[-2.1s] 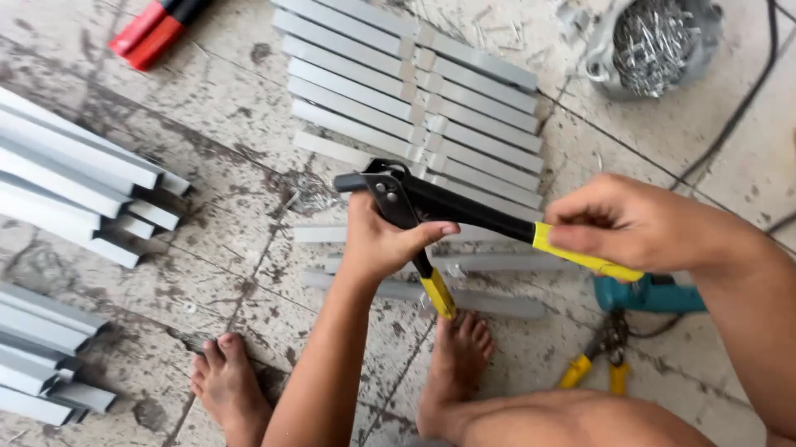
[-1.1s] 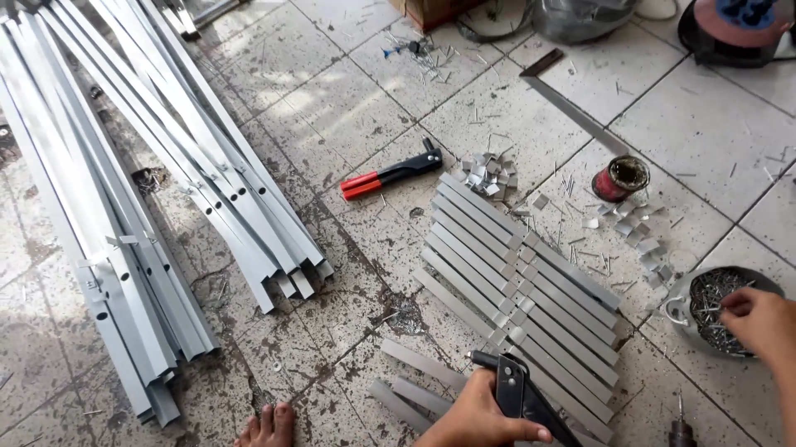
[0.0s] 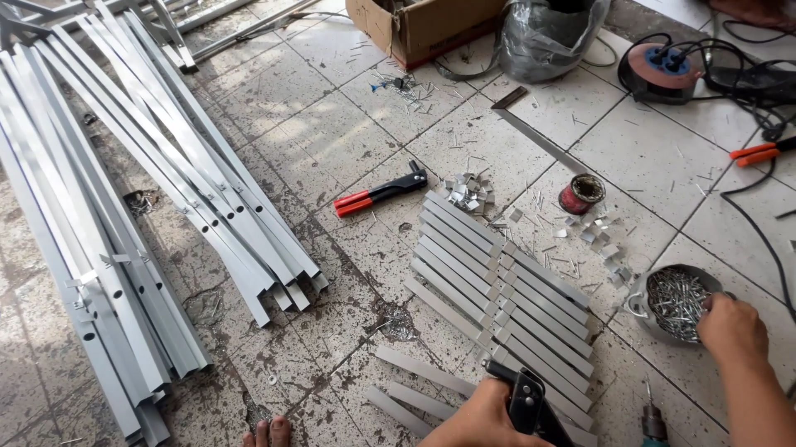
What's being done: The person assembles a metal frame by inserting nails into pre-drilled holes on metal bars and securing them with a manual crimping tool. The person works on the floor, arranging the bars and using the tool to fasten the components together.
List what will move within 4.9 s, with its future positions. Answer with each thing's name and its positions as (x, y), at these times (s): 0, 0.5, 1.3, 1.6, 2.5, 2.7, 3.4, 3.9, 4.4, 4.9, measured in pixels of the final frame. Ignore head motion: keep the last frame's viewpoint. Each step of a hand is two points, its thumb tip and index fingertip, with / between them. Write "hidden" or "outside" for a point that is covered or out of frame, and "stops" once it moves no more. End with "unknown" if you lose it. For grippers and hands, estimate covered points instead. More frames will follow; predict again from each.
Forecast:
black rivet gun with yellow handles: (535, 412) outside outside (540, 411) outside (553, 442) outside (530, 433) (516, 415) (516, 398)
short aluminium bar with bracket: (481, 338) (481, 338) (481, 338) (481, 338) (480, 362) (476, 364) (478, 367) (477, 363) stops
small silver rivet: hidden (554, 409) (550, 432) (491, 348) (526, 375) (516, 372) (517, 381) (489, 368) hidden hidden
left hand: (553, 440)/(541, 394) outside outside (572, 412)/(548, 409) (457, 359)/(466, 343) (485, 379)/(490, 359) (484, 396)/(485, 386) (479, 367)/(479, 367) (477, 370)/(475, 366) (470, 362)/(475, 351)
right hand: (712, 316)/(707, 308) (562, 404)/(564, 393) outside/(533, 414) outside/(558, 419) outside outside outside outside outside (533, 412)/outside

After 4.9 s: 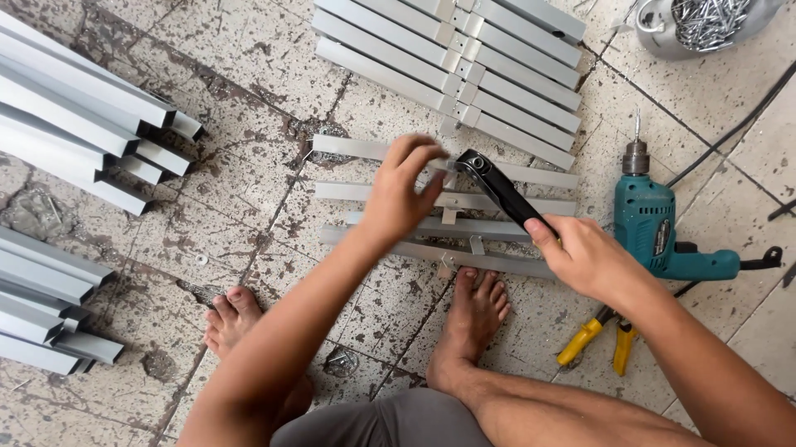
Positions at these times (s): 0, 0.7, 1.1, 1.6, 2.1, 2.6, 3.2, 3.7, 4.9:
black rivet gun with yellow handles: (507, 199) (518, 215) (530, 218) (518, 215) (525, 215) (510, 208) (515, 208) (509, 213) (565, 253)
short aluminium bar with bracket: (448, 164) (435, 159) (445, 169) (440, 162) (448, 159) (447, 156) (450, 156) (451, 166) (473, 164)
left hand: (444, 170)/(449, 156) (470, 172)/(531, 188) (497, 170)/(521, 195) (494, 153)/(524, 198) (541, 165)/(539, 202) (489, 162)/(525, 204) (482, 157)/(527, 200) (481, 178)/(522, 208) (571, 287)/(562, 247)
right hand: (533, 213)/(543, 256) (557, 277)/(568, 283) (619, 256)/(604, 249) (570, 299)/(585, 302) (554, 292)/(562, 295) (495, 266)/(511, 273) (506, 275)/(527, 271) (512, 269)/(521, 269) (714, 25)/(713, 16)

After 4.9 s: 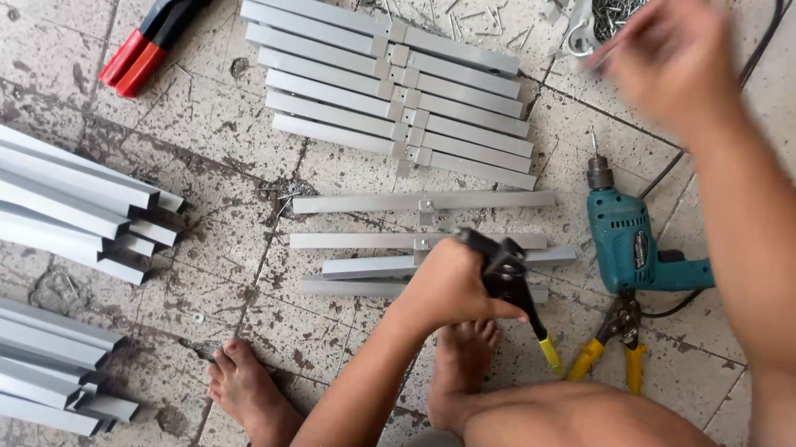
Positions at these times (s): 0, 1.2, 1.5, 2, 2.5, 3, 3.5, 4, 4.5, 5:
black rivet gun with yellow handles: (512, 286) (522, 216) (536, 228) (508, 225) (531, 232) (538, 230) (502, 217) (494, 204) (490, 201) (491, 194)
short aluminium bar with bracket: (403, 150) (403, 150) (399, 153) (400, 153) (418, 156) (438, 164) (438, 164) (437, 163) (426, 163) (426, 159)
small silver rivet: hidden (461, 154) (485, 164) (453, 171) (474, 175) (486, 171) (446, 170) hidden hidden hidden
left hand: (521, 320)/(509, 280) (561, 219)/(525, 211) (419, 165)/(424, 149) (422, 174)/(427, 177) (456, 185)/(465, 178) (440, 169)/(445, 168) (440, 176)/(441, 166) (438, 176)/(439, 157) (488, 164)/(477, 182) (440, 158)/(494, 173)
right hand: (618, 53)/(612, 48) (495, 298)/(489, 270) (517, 291)/(504, 280) (500, 288)/(490, 280) (519, 294)/(516, 291) (536, 293)/(526, 288) (528, 250)/(508, 277) (520, 222)/(520, 254) (504, 223)/(534, 263) (499, 270)/(522, 263)

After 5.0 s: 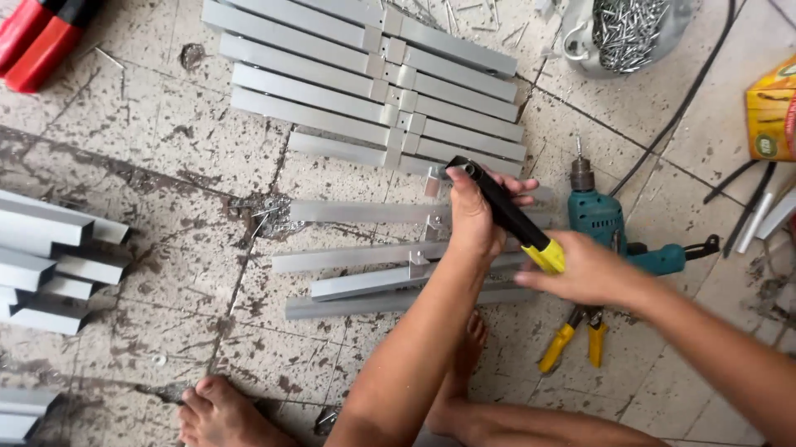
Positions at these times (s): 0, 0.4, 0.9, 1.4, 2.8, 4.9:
black rivet gun with yellow handles: (504, 209) (514, 214) (517, 210) (498, 212) (518, 245) (538, 314)
short aluminium bar with bracket: (429, 168) (421, 166) (421, 166) (422, 168) (444, 199) (453, 222)
left hand: (448, 169)/(503, 185) (471, 166)/(515, 199) (515, 164)/(522, 199) (451, 174)/(507, 196) (461, 196)/(517, 220) (545, 347)/(520, 309)
right hand: (517, 288)/(535, 277) (596, 279)/(591, 274) (594, 280)/(605, 289) (520, 284)/(535, 280) (580, 311)/(594, 314) (583, 137)/(569, 119)

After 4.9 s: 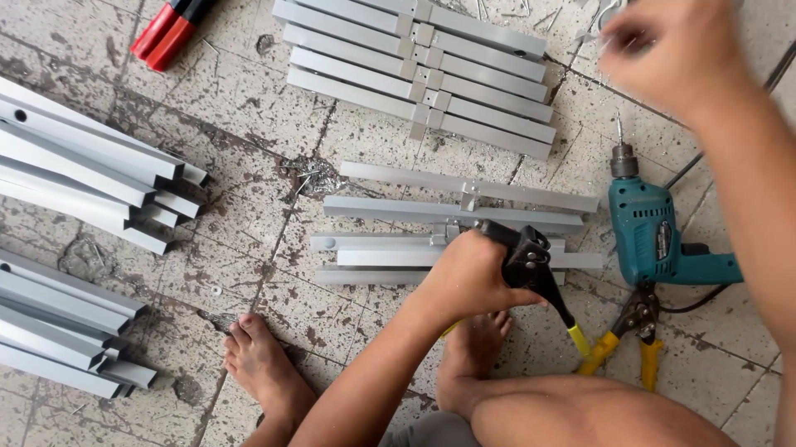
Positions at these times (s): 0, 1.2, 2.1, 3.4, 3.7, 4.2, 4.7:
black rivet gun with yellow handles: (537, 273) (522, 199) (547, 196) (498, 189) (505, 185) (497, 178) (503, 181)
short aluminium bar with bracket: (420, 114) (420, 114) (436, 149) (433, 149) (433, 149) (424, 149) (421, 144)
small silver rivet: hidden (426, 142) (484, 138) (441, 156) hidden hidden hidden
left hand: (542, 307)/(520, 268) (560, 181)/(539, 177) (434, 163)/(436, 137) (439, 159)/(438, 157) (437, 160)/(438, 157) (447, 175)/(436, 165) (455, 137)/(511, 161)
right hand: (585, 95)/(571, 78) (506, 304)/(506, 245) (573, 243)/(534, 243) (534, 215)/(533, 252) (541, 204)/(539, 242) (528, 200)/(547, 239) (557, 245)/(582, 251)

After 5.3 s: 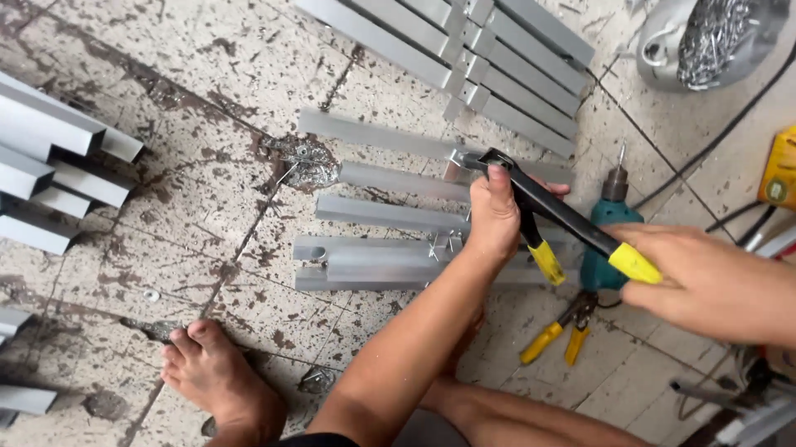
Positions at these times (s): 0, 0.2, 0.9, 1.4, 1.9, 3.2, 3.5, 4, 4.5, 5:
black rivet gun with yellow handles: (537, 209) (524, 204) (522, 204) (524, 230) (543, 182) (546, 308) (546, 315) (609, 249) (603, 236) (575, 225)
short aluminium bar with bracket: (448, 151) (447, 152) (452, 156) (452, 175) (471, 188) stops
short aluminium bar with bracket: (454, 83) (454, 83) (454, 83) (454, 83) (454, 83) (454, 83) (454, 83) (454, 83) (451, 100) (456, 128)
small silver rivet: hidden hidden hidden hidden hidden (585, 290) (569, 298) (549, 181) (569, 159) (528, 156)
left hand: (492, 166)/(541, 192) (488, 165)/(533, 182) (477, 162)/(528, 186) (475, 182)/(524, 206) (579, 225)/(552, 178) (533, 334)/(522, 292) (527, 337)/(535, 293) (661, 268)/(620, 235) (410, 116)/(422, 89) (462, 149)/(476, 119)
right hand: (597, 284)/(567, 247) (533, 260)/(550, 255) (525, 256)/(549, 264) (526, 294)/(547, 288) (618, 274)/(625, 278) (581, 296)/(573, 276) (584, 310)/(553, 284) (539, 327)/(539, 304) (571, 291)/(557, 286) (552, 280)/(543, 279)

